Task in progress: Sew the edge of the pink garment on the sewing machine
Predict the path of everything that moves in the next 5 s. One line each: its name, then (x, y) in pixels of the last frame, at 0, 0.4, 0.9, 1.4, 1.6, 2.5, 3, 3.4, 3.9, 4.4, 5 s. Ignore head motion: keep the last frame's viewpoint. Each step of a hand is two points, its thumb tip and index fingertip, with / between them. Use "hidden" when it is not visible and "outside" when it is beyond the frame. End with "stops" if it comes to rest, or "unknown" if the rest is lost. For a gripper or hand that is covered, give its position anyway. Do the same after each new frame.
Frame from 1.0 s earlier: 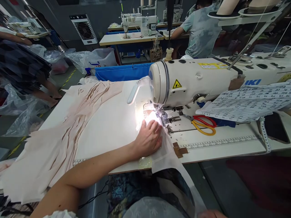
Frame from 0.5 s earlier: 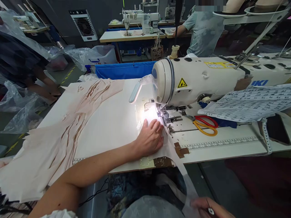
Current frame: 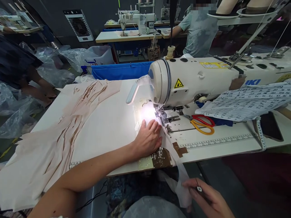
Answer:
pale pink garment: (174, 156) (174, 154) (169, 153) (165, 151) (164, 148) (173, 153) (176, 164) (166, 163) (163, 136) (161, 134) (161, 133)
awl with brown handle: hidden (194, 175) (184, 164) (179, 159) (177, 156) (198, 179) (214, 189) (182, 161) (167, 128) stops
left hand: (162, 136)/(161, 128) (162, 135)/(161, 128) (158, 129)/(158, 124) (157, 127)/(157, 120) (158, 127)/(159, 121) (159, 132)/(160, 125) (158, 124)/(158, 123) (156, 118)/(156, 120) (161, 116)/(158, 120) (158, 118)/(156, 118) (156, 116)/(155, 119)

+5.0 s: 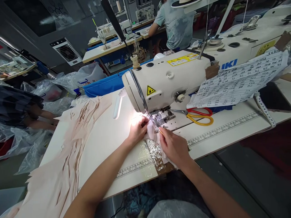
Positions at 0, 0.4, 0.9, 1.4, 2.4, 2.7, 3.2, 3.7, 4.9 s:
pale pink garment: (157, 138) (158, 141) (175, 160) (175, 160) (166, 155) (163, 155) (159, 150) (157, 149) (153, 141)
awl with brown handle: (160, 131) (162, 135) hidden hidden (182, 160) (178, 157) (170, 147) (165, 142) (163, 135)
left hand: (149, 122)/(148, 125) (149, 125)/(152, 126) (153, 130)/(154, 128) (151, 135)/(156, 127) (148, 130)/(154, 127) (149, 129)/(153, 126) (147, 129)/(152, 125) (149, 129)/(152, 126) (149, 122)/(150, 125)
right hand: (162, 134)/(158, 129) (165, 139)/(161, 134) unknown

